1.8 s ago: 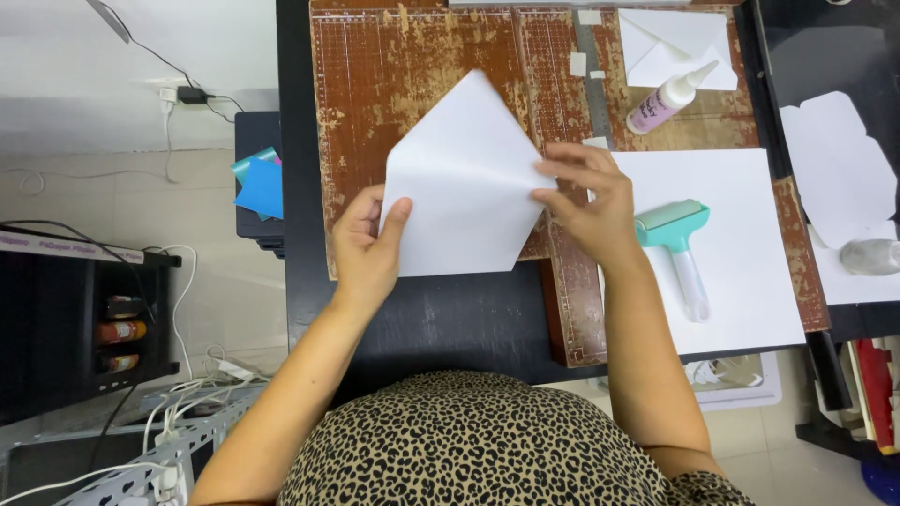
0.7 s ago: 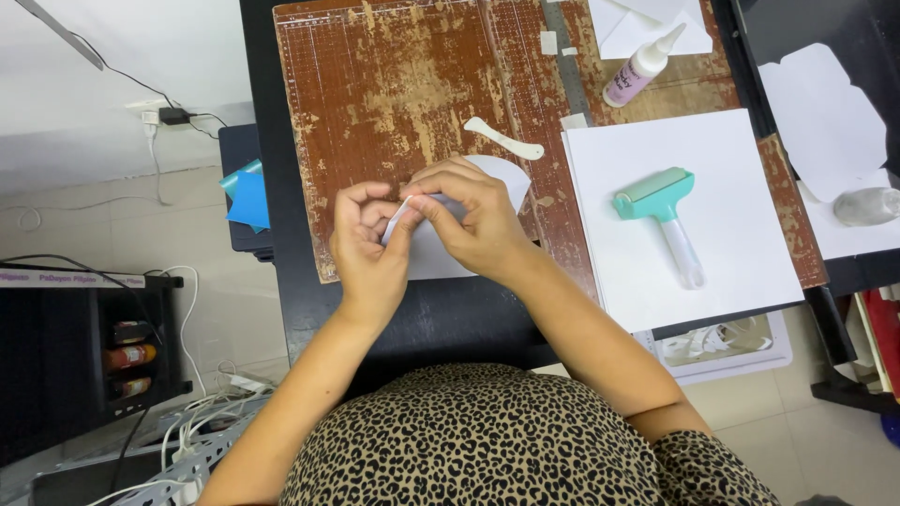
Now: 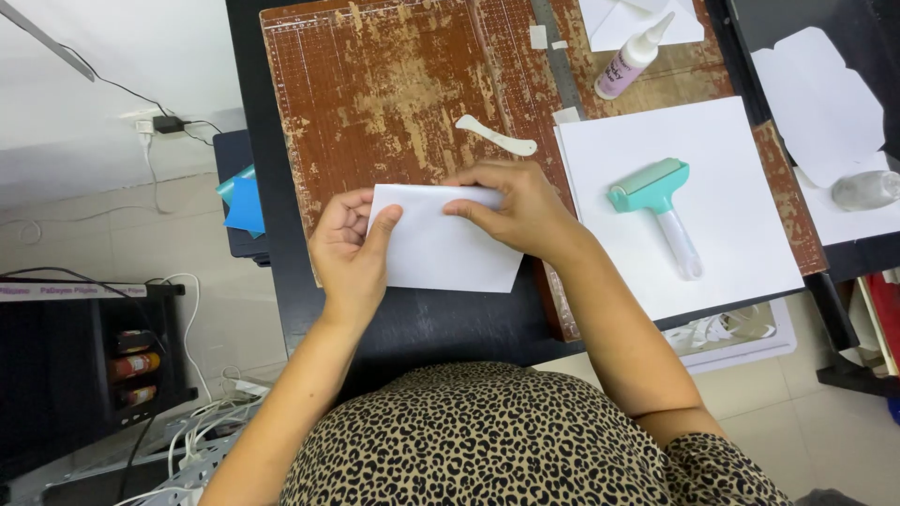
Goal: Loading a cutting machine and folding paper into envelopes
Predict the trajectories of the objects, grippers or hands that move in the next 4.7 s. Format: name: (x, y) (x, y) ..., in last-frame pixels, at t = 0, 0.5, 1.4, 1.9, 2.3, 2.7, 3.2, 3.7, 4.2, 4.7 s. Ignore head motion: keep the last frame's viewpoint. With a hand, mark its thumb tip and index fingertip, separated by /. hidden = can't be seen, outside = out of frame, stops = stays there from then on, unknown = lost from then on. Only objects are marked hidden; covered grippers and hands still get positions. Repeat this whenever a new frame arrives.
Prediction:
folded white envelope: (443, 239) (447, 251) (417, 226) (362, 163) (374, 166) (374, 172) (376, 171) (374, 176) stops
white bone folder: (496, 138) (496, 138) (496, 138) (496, 138) (496, 138) (496, 138) (496, 138) (426, 125) (425, 147) (448, 205)
left hand: (397, 206)/(381, 194) (427, 215)/(419, 204) (364, 197)/(355, 200) (393, 216)/(398, 210) (444, 236)/(421, 218) (446, 182)/(436, 135) (434, 179)/(430, 135) (427, 163)/(407, 125) (416, 166)/(406, 125) (417, 162)/(404, 122)
right hand: (445, 205)/(443, 185) (441, 214)/(445, 213) (490, 186)/(488, 172) (441, 155)/(429, 125) (413, 202)/(397, 169) (416, 211)/(402, 187) (439, 215)/(428, 193) (442, 153)/(428, 122) (445, 179)/(438, 149) (469, 239)/(461, 202)

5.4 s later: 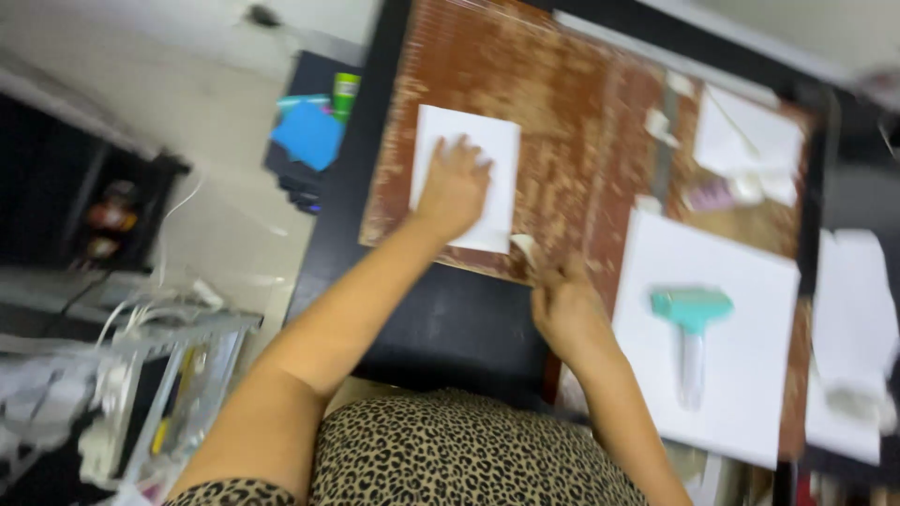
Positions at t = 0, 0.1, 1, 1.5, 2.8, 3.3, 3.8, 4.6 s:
folded white envelope: (464, 179) (469, 179) (441, 246) (337, 404) (421, 264) (859, 347) (890, 221) (804, 210)
white bone folder: (529, 253) (519, 222) (534, 150) (534, 150) (534, 150) (534, 150) (534, 150) (527, 147)
purple cutting mat: hidden outside outside outside hidden hidden hidden (523, 191)
left hand: (490, 180)/(491, 166) (499, 221)/(491, 176) (358, 408)/(348, 373) outside unknown
right hand: (528, 287)/(531, 270) (528, 252)/(521, 225) (433, 184)/(445, 142) outside (451, 271)/(428, 231) (797, 357)/(799, 342) (821, 249)/(820, 211) (512, 172)/(515, 146)

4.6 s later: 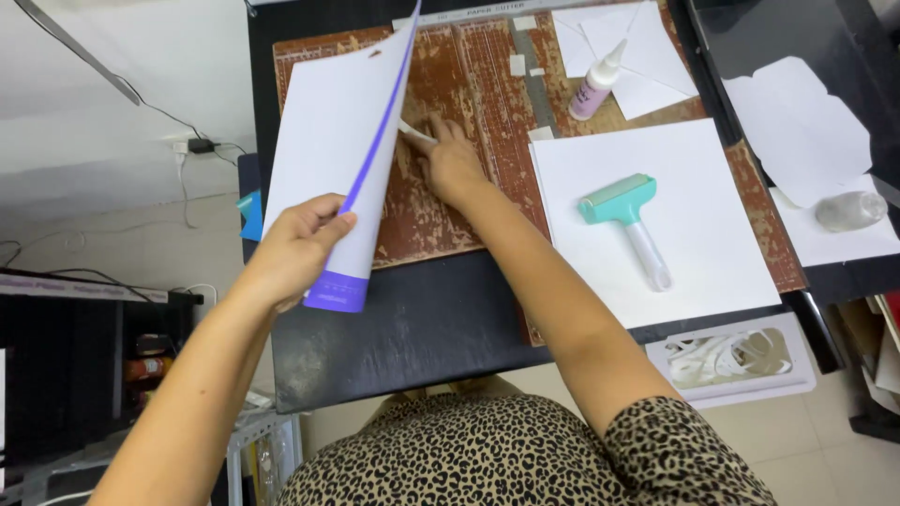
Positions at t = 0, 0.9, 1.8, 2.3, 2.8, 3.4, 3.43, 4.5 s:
white bone folder: (418, 136) (516, 183) stops
purple cutting mat: (342, 162) (372, 176) (353, 171) (380, 167) (380, 171) (343, 174) (341, 174) (419, 187)
white cut-out envelope blank: hidden (453, 203) (438, 166) (449, 165) (456, 162) (446, 164) (443, 164) hidden
white paper offcut frame: (363, 253) (415, 247) (340, 261) (367, 252) (372, 259) (336, 267) (334, 267) hidden
left hand: (347, 217)/(367, 210) (413, 209)/(428, 206) (308, 231)/(317, 227) (343, 218)/(353, 215) (340, 224)/(350, 222) (302, 235)/(312, 232) (299, 236)/(309, 233) (374, 298)/(394, 252)
right hand: (419, 163)/(410, 141) (447, 213)/(450, 192) (452, 201)/(470, 175) (441, 197)/(457, 160) (415, 226)/(412, 193) (407, 226)/(399, 192) (406, 227)/(398, 192) (398, 237)/(411, 209)

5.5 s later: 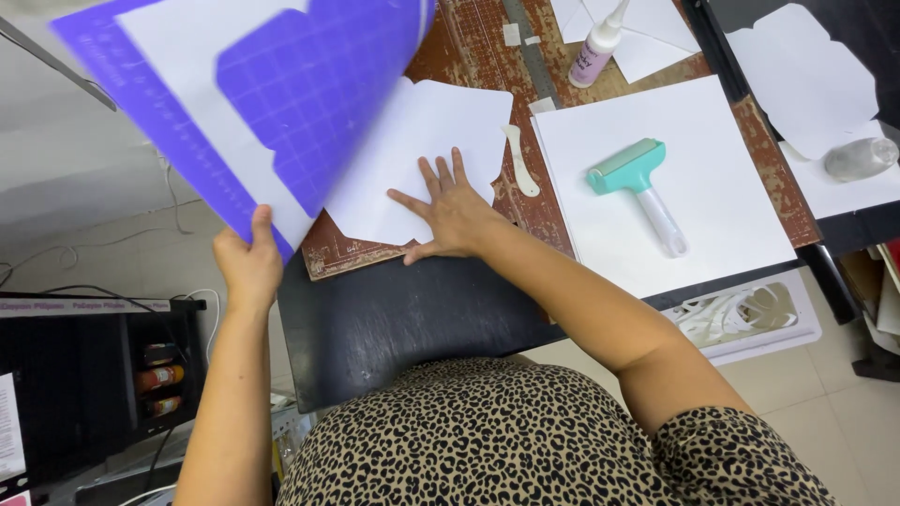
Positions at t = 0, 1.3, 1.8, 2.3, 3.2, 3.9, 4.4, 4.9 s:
purple cutting mat: (274, 98) (317, 214) (339, 213) (360, 218) (283, 215) hidden hidden (346, 172)
white cut-out envelope blank: (419, 162) (456, 38) (472, 31) stops
white paper offcut frame: (225, 134) (295, 290) (323, 290) (384, 290) (516, 138) (846, 365) outside (867, 344)
left hand: (262, 208)/(272, 237) (321, 308)/(319, 301) (221, 320)/(238, 310) (304, 361)/(285, 327) (226, 357)/(198, 325) unknown
right hand: (402, 269)/(390, 193) (533, 59)/(544, 27) (396, 148)/(397, 109) (267, 356)/(244, 291) (559, 49)/(499, 128) unknown

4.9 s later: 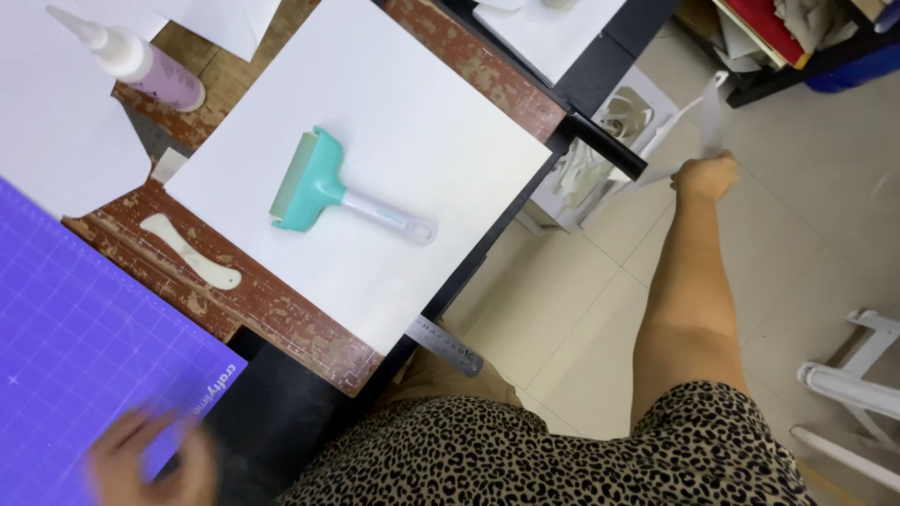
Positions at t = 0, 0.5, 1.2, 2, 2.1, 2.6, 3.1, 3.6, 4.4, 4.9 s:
white paper offcut frame: (696, 134) (592, 179) hidden hidden hidden hidden hidden hidden hidden hidden
teal brayer roller: (326, 188) (326, 188) (477, 102) (518, 32) (541, 5) (454, 78) (423, 112) stops
white square cardstock sheet: (359, 169) (359, 169) (348, 180) (351, 163) (353, 162) (344, 222) (222, 374) (209, 278) (54, 340) (56, 338)
left hand: (232, 389)/(216, 384) (429, 311)/(400, 292) (440, 291)/(407, 261) (450, 259)/(427, 237) (435, 268)/(426, 233) outside/(52, 458) outside outside outside outside
right hand: (688, 171)/(710, 155) (656, 121)/(642, 95) (513, 164)/(520, 131) (538, 123)/(535, 107) (543, 117)/(539, 101) (489, 125)/(509, 95) (332, 289)/(346, 281) (235, 275)/(223, 234) (103, 266)/(63, 238) (105, 267)/(70, 240)

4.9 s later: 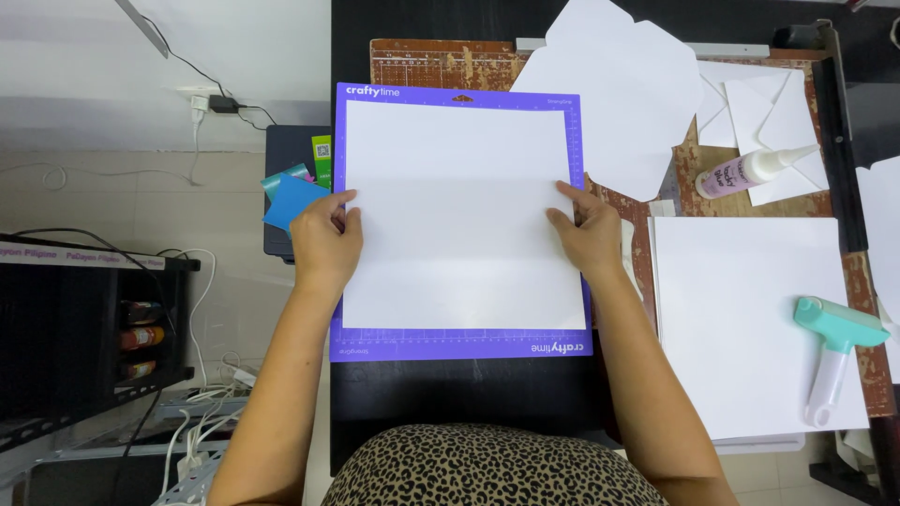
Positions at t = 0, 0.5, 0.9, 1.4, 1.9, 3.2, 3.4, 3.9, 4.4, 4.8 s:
purple cutting mat: (460, 219) (460, 219) (460, 219) (453, 224) (442, 229) (462, 210) (473, 209) (482, 204) (484, 216) (467, 213)
white cut-out envelope blank: (615, 91) (615, 91) (615, 91) (615, 91) (608, 90) outside outside stops
teal brayer roller: (837, 339) (837, 339) (837, 339) (837, 339) (837, 339) (837, 339) (837, 339) (859, 328) (592, 311) (539, 104)
white square cardstock sheet: (461, 214) (462, 216) (462, 218) (474, 220) (467, 223) (513, 217) (523, 217) (523, 218) (495, 239) (463, 227)
left hand: (350, 213)/(352, 194) (350, 214)/(352, 196) (350, 214)/(352, 197) (356, 219)/(351, 199) (354, 242)/(339, 221) (384, 253)/(367, 231) (394, 254)/(345, 222) (392, 276)/(361, 234) (411, 291)/(388, 261) (410, 289)/(378, 241)
right hand: (555, 217)/(560, 188) (554, 218)/(559, 192) (553, 216)/(558, 189) (549, 214)/(554, 188) (633, 114)/(678, 75) outside outside (830, 347)/(886, 316) (611, 338)/(598, 295) (550, 128)/(554, 98)

